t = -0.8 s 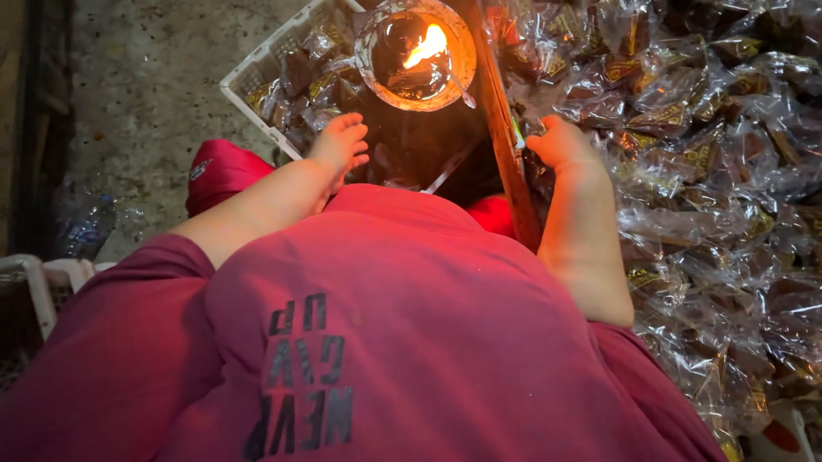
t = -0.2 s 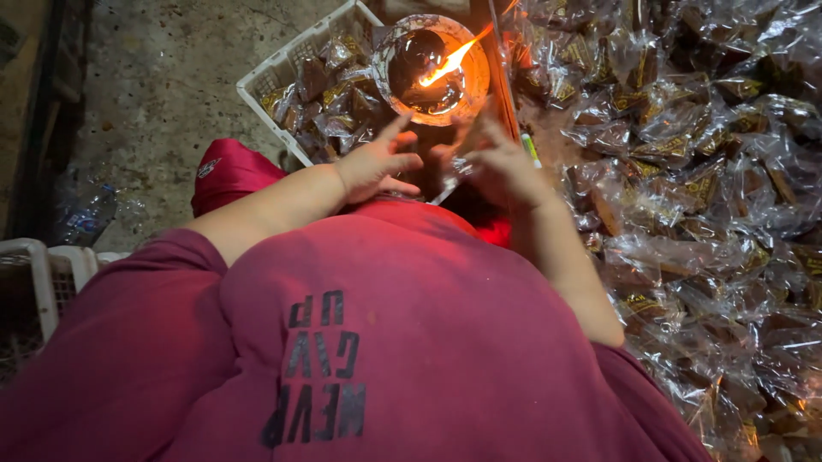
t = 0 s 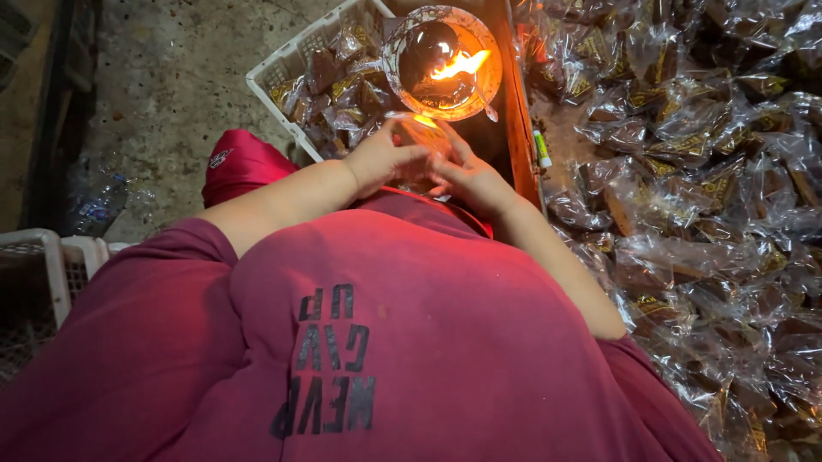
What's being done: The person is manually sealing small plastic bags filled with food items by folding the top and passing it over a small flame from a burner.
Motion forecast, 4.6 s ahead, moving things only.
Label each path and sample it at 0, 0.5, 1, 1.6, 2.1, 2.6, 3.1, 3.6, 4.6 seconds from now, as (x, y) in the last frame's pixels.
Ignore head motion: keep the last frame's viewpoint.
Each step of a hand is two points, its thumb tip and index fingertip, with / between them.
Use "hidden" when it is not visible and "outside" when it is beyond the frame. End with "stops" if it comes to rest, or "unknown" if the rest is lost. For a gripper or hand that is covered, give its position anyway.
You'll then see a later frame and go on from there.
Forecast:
small clear plastic bag of brown food: (421, 139) (416, 135) (418, 135) (417, 155) (426, 153) (432, 153) (429, 162) (445, 138) (419, 161)
left hand: (432, 152)/(423, 123) (422, 149)/(405, 116) (418, 128)/(409, 121) (420, 136)/(403, 132) (421, 133)/(422, 131) (426, 144)/(422, 139) (439, 190)/(441, 146) (442, 162)/(431, 159) (422, 149)/(419, 132)
right hand: (425, 160)/(435, 121) (456, 135)/(455, 142) (442, 144)/(457, 130) (416, 175)/(422, 171) (462, 131)/(465, 133) (443, 137)/(491, 97) (441, 139)/(447, 156) (509, 108)/(495, 103) (439, 144)/(441, 157)

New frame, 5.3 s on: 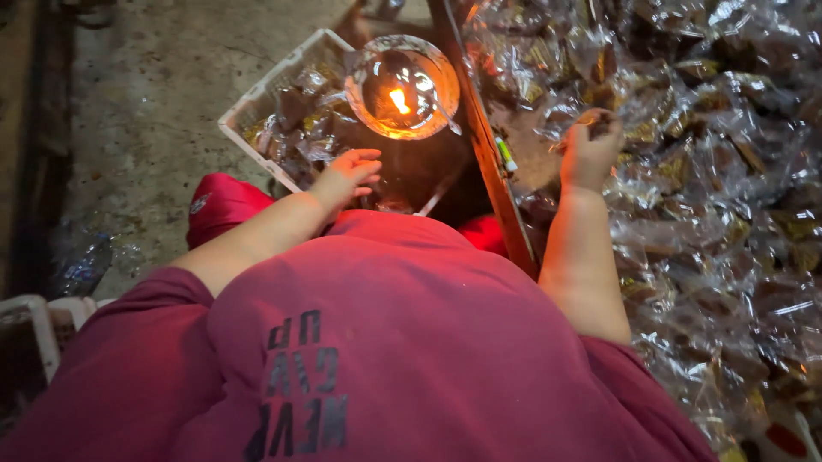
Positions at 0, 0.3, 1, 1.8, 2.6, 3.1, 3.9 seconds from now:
small clear plastic bag of brown food: (578, 126) (402, 186) (407, 162) (396, 162) (398, 177) (411, 169) (394, 126)
left hand: (380, 163)/(376, 153) (399, 163)/(408, 151) (397, 165)/(392, 150) (396, 172)/(393, 155) (390, 158)/(384, 163) (409, 195)/(407, 178) (397, 129)/(403, 150)
right hand: (571, 126)/(586, 112) (411, 215)/(407, 156) (450, 140)/(448, 147) (423, 161)/(427, 164) (416, 169)/(425, 174) (456, 135)/(443, 135) (462, 136)/(457, 132)

